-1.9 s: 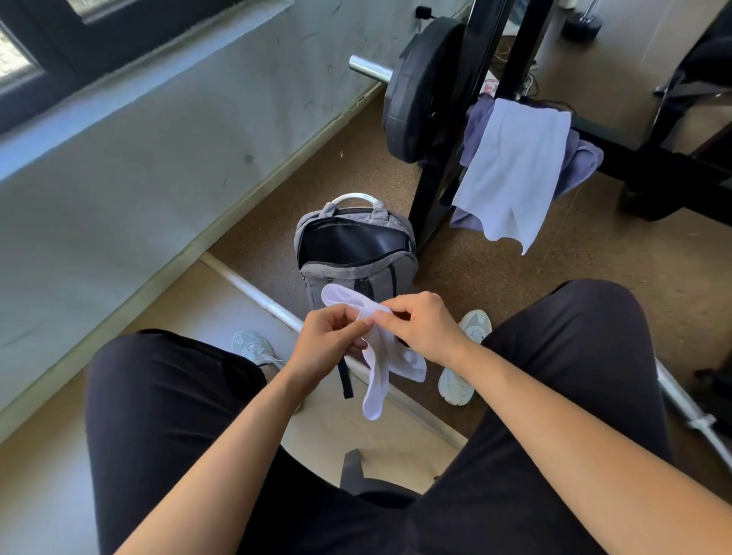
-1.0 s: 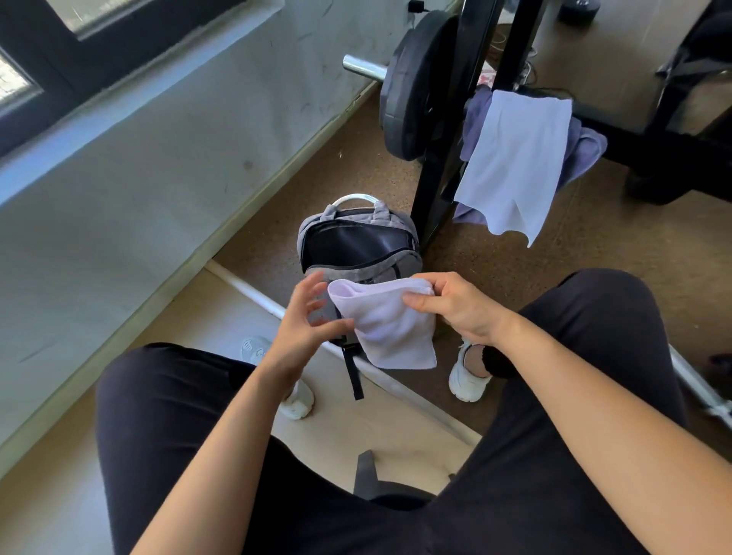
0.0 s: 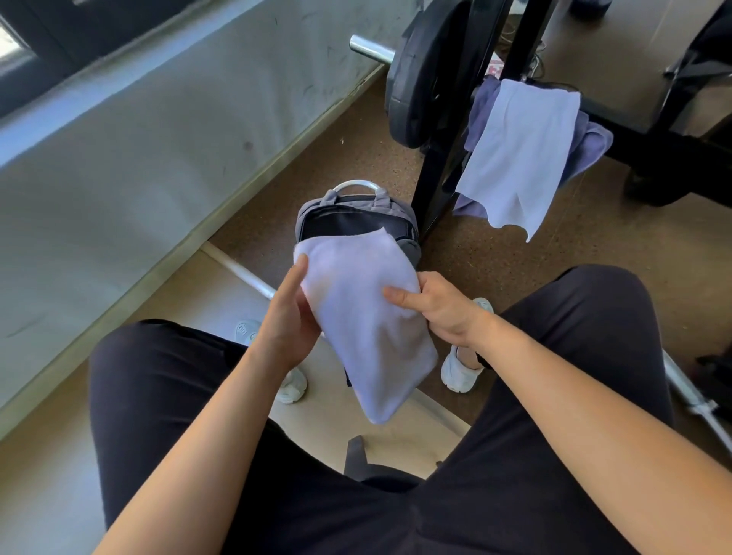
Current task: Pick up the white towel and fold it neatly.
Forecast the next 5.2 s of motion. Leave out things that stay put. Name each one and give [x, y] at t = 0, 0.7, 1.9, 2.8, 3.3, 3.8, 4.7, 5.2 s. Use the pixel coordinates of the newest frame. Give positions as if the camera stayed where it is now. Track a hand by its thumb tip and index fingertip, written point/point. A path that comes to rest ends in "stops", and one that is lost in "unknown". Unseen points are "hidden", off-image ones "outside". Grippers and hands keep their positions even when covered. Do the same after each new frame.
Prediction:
white towel: [366, 315] [374, 319] [371, 311] [365, 302] [372, 300] [354, 285] [354, 285] [352, 279]
left hand: [311, 256]/[341, 263] [345, 285]/[354, 288] [343, 278]/[351, 278] [345, 287]/[363, 299] [352, 288]/[365, 300] [329, 284]/[349, 274] [331, 297]/[343, 280] [336, 299]/[322, 266]
right hand: [384, 291]/[376, 291] [393, 290]/[389, 290] [395, 284]/[387, 267] [393, 280]/[379, 281] [398, 291]/[381, 288] [377, 301]/[364, 284] [407, 260]/[382, 278] [383, 297]/[382, 269]

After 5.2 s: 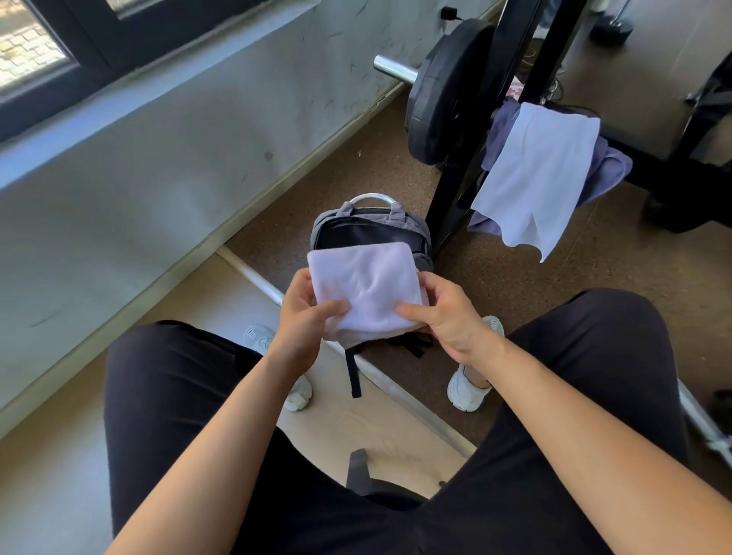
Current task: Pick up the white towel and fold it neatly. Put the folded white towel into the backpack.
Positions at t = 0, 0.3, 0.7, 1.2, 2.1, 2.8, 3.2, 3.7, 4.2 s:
white towel: [366, 291] [365, 300] [373, 307] [379, 313] [382, 299] [374, 243] [365, 283] [377, 309] [368, 305]
left hand: [350, 310]/[336, 276] [365, 303]/[357, 290] [371, 309]/[359, 281] [352, 321]/[367, 295] [366, 307]/[363, 280] [350, 276]/[348, 226] [353, 303]/[351, 232] [359, 301]/[352, 231] [359, 299]/[352, 231]
right hand: [395, 311]/[396, 283] [395, 319]/[407, 258] [391, 313]/[388, 295] [409, 301]/[395, 281] [399, 309]/[395, 274] [388, 236]/[387, 242] [376, 278]/[389, 267] [400, 314]/[400, 300] [380, 312]/[369, 311]

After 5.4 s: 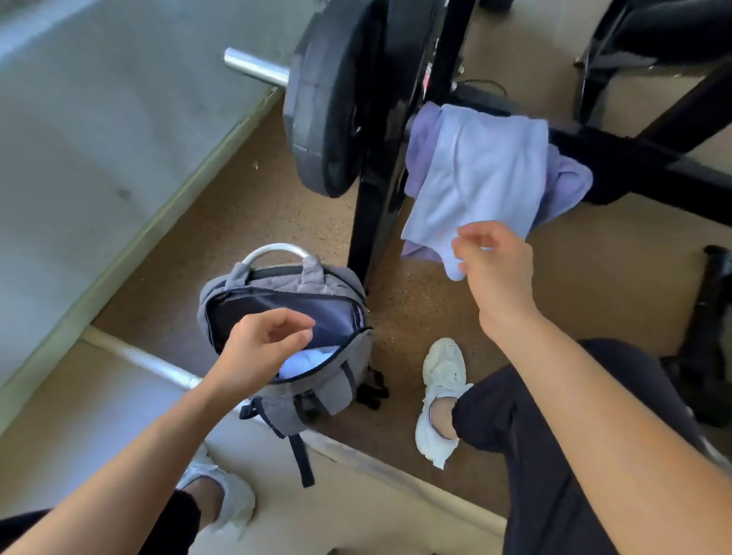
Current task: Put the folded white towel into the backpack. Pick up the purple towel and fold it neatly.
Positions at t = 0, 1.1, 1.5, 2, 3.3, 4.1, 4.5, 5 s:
white towel: [480, 183] [438, 193] [381, 227] [365, 373] [360, 449] [298, 492] [312, 450] [345, 527]
purple towel: [560, 183] [518, 196] [470, 238] [498, 153] [481, 220] stops
left hand: [307, 334]/[313, 329] [429, 176]/[444, 184] [321, 224]/[345, 245] [365, 270]/[372, 288] [295, 485]/[245, 514] [101, 548]/[100, 554] [165, 513]/[151, 539] outside/[323, 529]
right hand: [458, 238]/[458, 229] [531, 187]/[521, 199] [504, 198]/[509, 183] [531, 45]/[532, 53] [387, 427]/[406, 428] [424, 464]/[454, 468] [392, 414]/[433, 448] [317, 533]/outside

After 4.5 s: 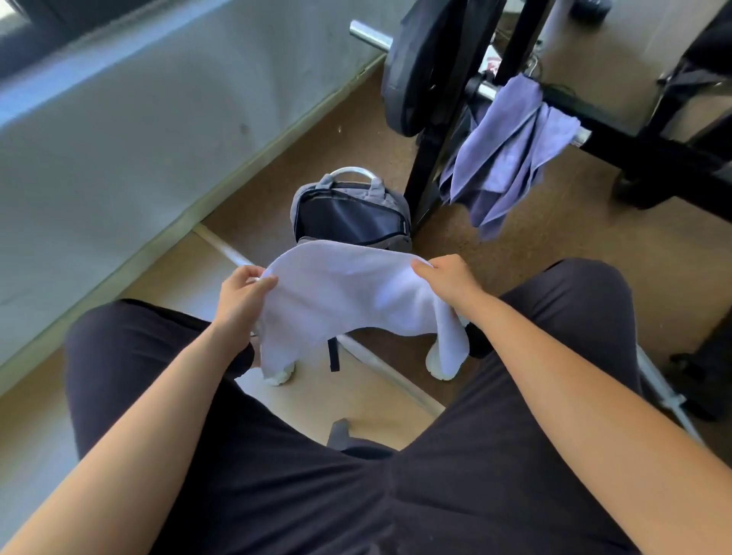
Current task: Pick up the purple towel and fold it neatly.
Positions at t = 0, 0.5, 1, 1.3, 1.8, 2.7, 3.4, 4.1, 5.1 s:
white towel: [357, 292] [372, 324] [363, 317] [365, 333] [350, 327] [357, 325] [362, 322] [362, 330] [379, 312]
left hand: [275, 277]/[268, 282] [366, 309]/[365, 295] [341, 297]/[340, 294] [354, 298]/[340, 299] [339, 287]/[334, 282] [352, 298]/[349, 294] [353, 295]/[343, 301] [365, 303]/[354, 301] [355, 299]/[364, 299]
right hand: [416, 265]/[439, 280] [365, 281]/[360, 298] [378, 298]/[373, 279] [369, 295]/[363, 280] [359, 302]/[353, 278] [363, 289]/[363, 277] [358, 292]/[358, 274] [383, 280]/[368, 263] [396, 261]/[393, 258]

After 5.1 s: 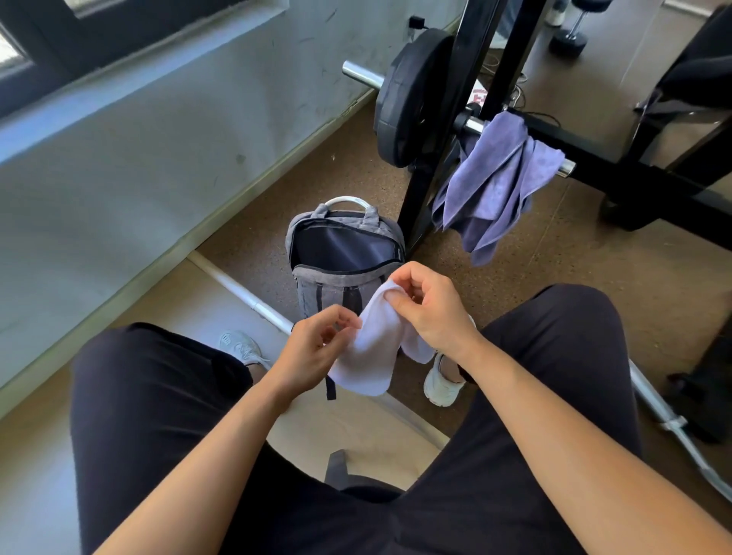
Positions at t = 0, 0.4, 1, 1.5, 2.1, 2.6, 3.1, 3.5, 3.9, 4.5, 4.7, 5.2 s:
white towel: [375, 343] [400, 342] [386, 301] [373, 309] [366, 315] [364, 326] [352, 356] [375, 321] [374, 335] [349, 326] [348, 326] [373, 328]
left hand: [351, 330]/[360, 331] [377, 360]/[360, 366] [325, 312]/[329, 305] [295, 290]/[296, 278] [281, 288]/[282, 304] [344, 312]/[343, 332] [354, 315]/[364, 327] [327, 329]/[308, 289] [348, 318]/[356, 309] [324, 281]/[335, 286] [302, 273]/[323, 279] [360, 325]/[357, 322]
right hand: [391, 292]/[389, 289] [406, 276]/[405, 274] [475, 252]/[474, 253] [462, 266]/[460, 264] [447, 276]/[457, 293] [380, 299]/[377, 301] [354, 329]/[355, 305] [389, 302]/[386, 301] [400, 294]/[393, 292] [368, 334]/[360, 315] [364, 318]/[357, 314] [397, 271]/[375, 284]

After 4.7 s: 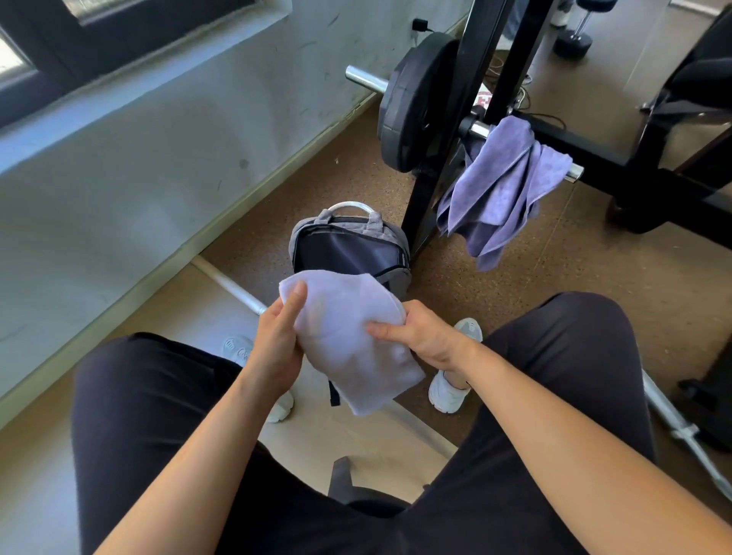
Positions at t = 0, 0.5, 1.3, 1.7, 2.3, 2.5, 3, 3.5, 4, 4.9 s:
white towel: [352, 336] [378, 338] [363, 317] [360, 321] [371, 327] [362, 321] [360, 308] [360, 309] [356, 311] [363, 329]
left hand: [306, 283]/[327, 288] [364, 336]/[362, 331] [345, 312]/[335, 304] [333, 300]/[332, 296] [352, 318]/[358, 331] [347, 321]/[353, 325] [339, 324]/[342, 312] [349, 319]/[355, 316] [342, 318]/[338, 288] [351, 330]/[340, 321]
right hand: [369, 328]/[361, 324] [402, 279]/[380, 293] [383, 303]/[393, 297] [389, 294]/[381, 294] [388, 295]/[378, 296] [385, 295]/[374, 295] [383, 318]/[382, 295] [385, 317]/[380, 273] [376, 318]/[365, 309] [381, 311]/[388, 309]

